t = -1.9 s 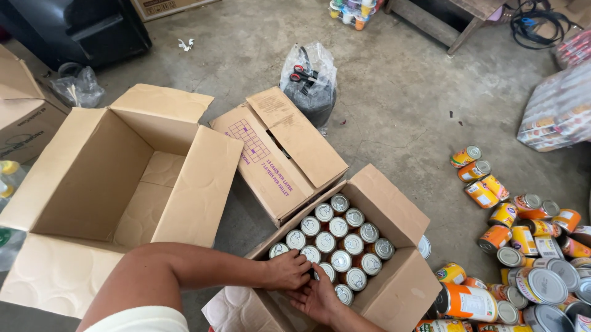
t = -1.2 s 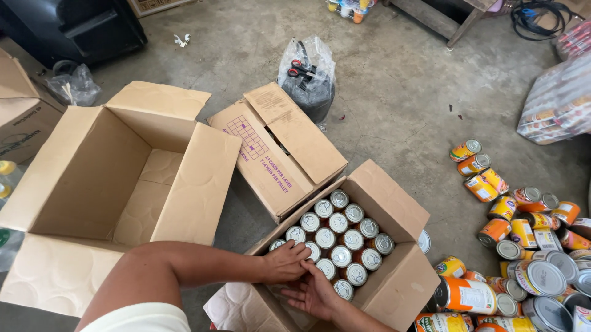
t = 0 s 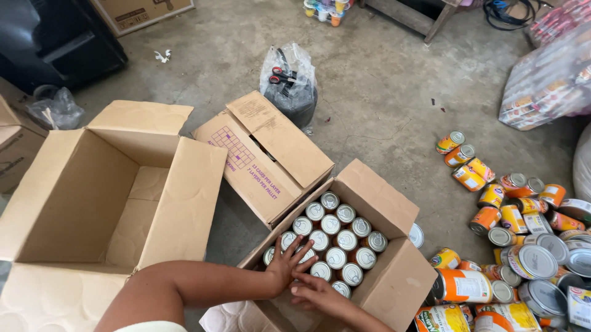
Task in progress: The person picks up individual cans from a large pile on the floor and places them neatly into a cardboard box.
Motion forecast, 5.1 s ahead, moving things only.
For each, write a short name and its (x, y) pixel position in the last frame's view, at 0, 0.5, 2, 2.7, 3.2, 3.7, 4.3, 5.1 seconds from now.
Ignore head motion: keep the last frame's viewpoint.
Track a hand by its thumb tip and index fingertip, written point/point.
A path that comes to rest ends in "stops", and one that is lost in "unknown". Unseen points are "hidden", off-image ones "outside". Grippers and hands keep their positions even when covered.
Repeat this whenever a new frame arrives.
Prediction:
left hand: (294, 283)/(317, 258) (292, 274)/(316, 259) (291, 277)/(317, 260) (304, 283)/(321, 259) (306, 281)/(321, 259) (306, 281)/(321, 257) (306, 280)/(321, 257) (313, 278)/(321, 252)
right hand: (296, 288)/(295, 275) (318, 294)/(320, 236) unknown

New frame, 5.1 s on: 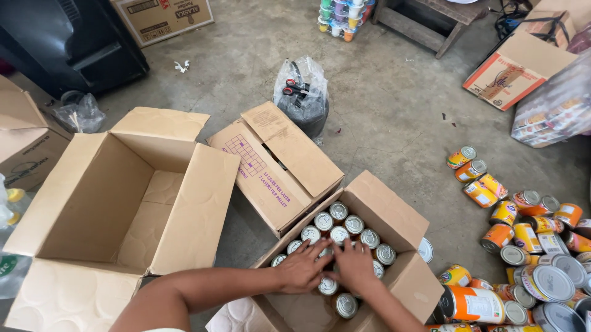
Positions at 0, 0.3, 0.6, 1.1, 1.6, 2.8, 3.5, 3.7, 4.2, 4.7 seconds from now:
small yellow-orange can: (480, 194) (480, 194) (480, 194) (480, 194) (480, 194) (473, 250) (328, 282) (302, 308) hidden hidden
small yellow-orange can: (494, 186) (494, 186) (494, 186) (494, 186) (494, 186) (483, 234) (372, 280) (351, 294) outside outside
left hand: (321, 283)/(330, 258) (336, 255)/(333, 227) (335, 254)/(334, 223) (346, 262)/(346, 227) (355, 267)/(359, 233) (355, 267)/(357, 234) (345, 283)/(345, 254) (314, 318)/(320, 289) (308, 320)/(314, 313) outside/(328, 307)
right hand: (327, 282)/(335, 239) (325, 270)/(335, 223) (325, 271)/(337, 223) (356, 234)/(360, 214) (432, 199)/(447, 193) (479, 236)/(473, 228) (380, 261)/(367, 261) (347, 290)/(351, 271) outside/(328, 321) outside/(336, 317)

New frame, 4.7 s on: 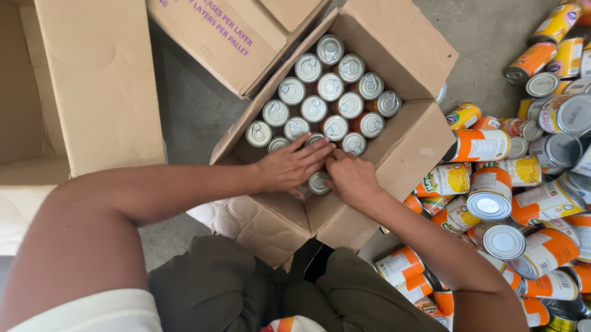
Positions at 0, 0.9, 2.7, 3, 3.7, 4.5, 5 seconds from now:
small yellow-orange can: (319, 183) (330, 176) stops
small yellow can with green stripe: outside outside outside outside outside outside (564, 61)
small orange-yellow can: outside outside outside outside outside outside (521, 91)
left hand: (301, 197)/(324, 157) (303, 168)/(319, 156) unknown
right hand: (327, 186)/(332, 166) (332, 168)/(338, 155) (295, 158)/(299, 150) (301, 161)/(302, 149) (486, 26)/(537, 15) outside (552, 64)/outside

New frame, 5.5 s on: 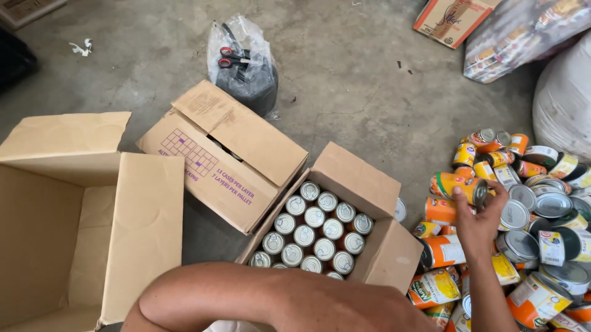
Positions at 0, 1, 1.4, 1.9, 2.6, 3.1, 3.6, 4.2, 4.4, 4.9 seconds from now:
small yellow can with green stripe: (458, 188) (314, 211) (285, 248) (275, 271) hidden hidden (244, 280) stops
small orange-yellow can: (442, 211) (366, 234) (340, 244) (318, 273) (285, 309) (274, 298) hidden hidden hidden hidden
large orange and white can: (443, 251) (443, 251) (443, 251) (443, 251) (443, 251) (443, 251) (443, 251) (446, 230) (439, 194) (429, 176)
left hand: outside (303, 201)/(317, 205) (279, 249)/(289, 232) (269, 292)/(282, 257) (267, 283)/(267, 276) (267, 281)/(265, 274) (319, 284)/(334, 255) (340, 298)/(356, 261) stops
right hand: (459, 189)/(488, 183) (372, 215)/(349, 220) (356, 229)/(327, 239) (310, 299)/(306, 273) (291, 324)/(273, 296) (283, 306)/(273, 301) (329, 267)/(332, 263) (443, 241)/(464, 222) (440, 196)/(450, 187) (442, 196)/(452, 196)

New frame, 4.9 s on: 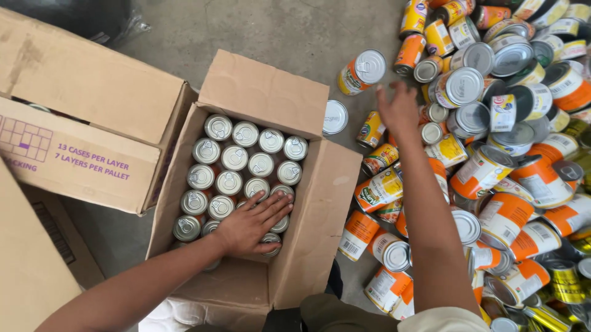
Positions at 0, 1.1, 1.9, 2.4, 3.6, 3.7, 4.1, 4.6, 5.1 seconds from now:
small yellow can: (371, 129) (235, 255) (232, 256) stops
small orange can: (391, 127) (391, 127) (315, 198) (252, 280) (258, 261) stops
small yellow Wow can: (380, 159) (380, 159) (380, 159) (380, 159) (378, 154) (376, 157) (331, 164) (223, 185) (212, 189)
large pineapple can: (380, 189) (380, 189) (380, 189) (380, 189) (380, 189) (380, 189) (380, 189) (375, 170) (359, 125)
left hand: (279, 245)/(288, 204) (239, 278)/(227, 239) (234, 267)/(232, 261) (215, 257)/(219, 249) (272, 270)/(284, 230) (271, 269)/(284, 228) (308, 194)/(307, 160) (237, 188)/(233, 170) (225, 196)/(210, 169)
right hand: (378, 91)/(390, 85) (383, 113)/(406, 88) (325, 222)/(317, 183) (253, 304)/(233, 277) (374, 176)/(386, 133) (372, 178)/(379, 136) (344, 189)/(357, 112) (389, 187)/(383, 151) (392, 134)/(402, 133)

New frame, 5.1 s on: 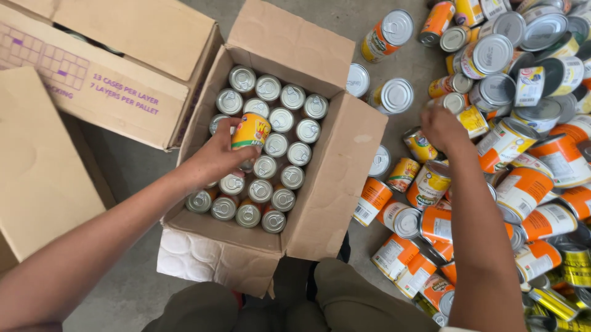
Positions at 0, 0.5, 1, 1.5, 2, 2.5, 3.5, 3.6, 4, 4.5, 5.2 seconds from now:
small yellow Wow can: (248, 138) (255, 90) (249, 93) (254, 123) (253, 64) (248, 66) stops
small yellow and orange Wow can: (420, 145) (426, 137) (340, 104) (313, 99) (283, 110) (282, 97) (269, 78) (265, 76) (282, 80) stops
small yellow can with food picture: (403, 173) (403, 173) (403, 173) (403, 173) (403, 173) (403, 173) (403, 173) (403, 173) (403, 173) (420, 141) (316, 107)
left hand: (258, 149)/(244, 124) (243, 97)/(254, 71) (220, 85)/(238, 66) (248, 149)/(246, 102) (255, 85)/(253, 79) (242, 89)/(241, 82) (266, 100)/(268, 93) (257, 100)/(260, 92) (322, 123)/(336, 114) (376, 153)/(385, 144) (318, 127)/(315, 84)
right hand: (420, 117)/(430, 117) (416, 143)/(432, 124) (357, 109)/(354, 77) (313, 121)/(299, 93) (281, 113)/(272, 106) (269, 116)/(277, 88) (290, 110)/(289, 85) (316, 128)/(308, 110) (406, 176)/(423, 159) (411, 140)/(436, 130) (455, 168)/(457, 162)

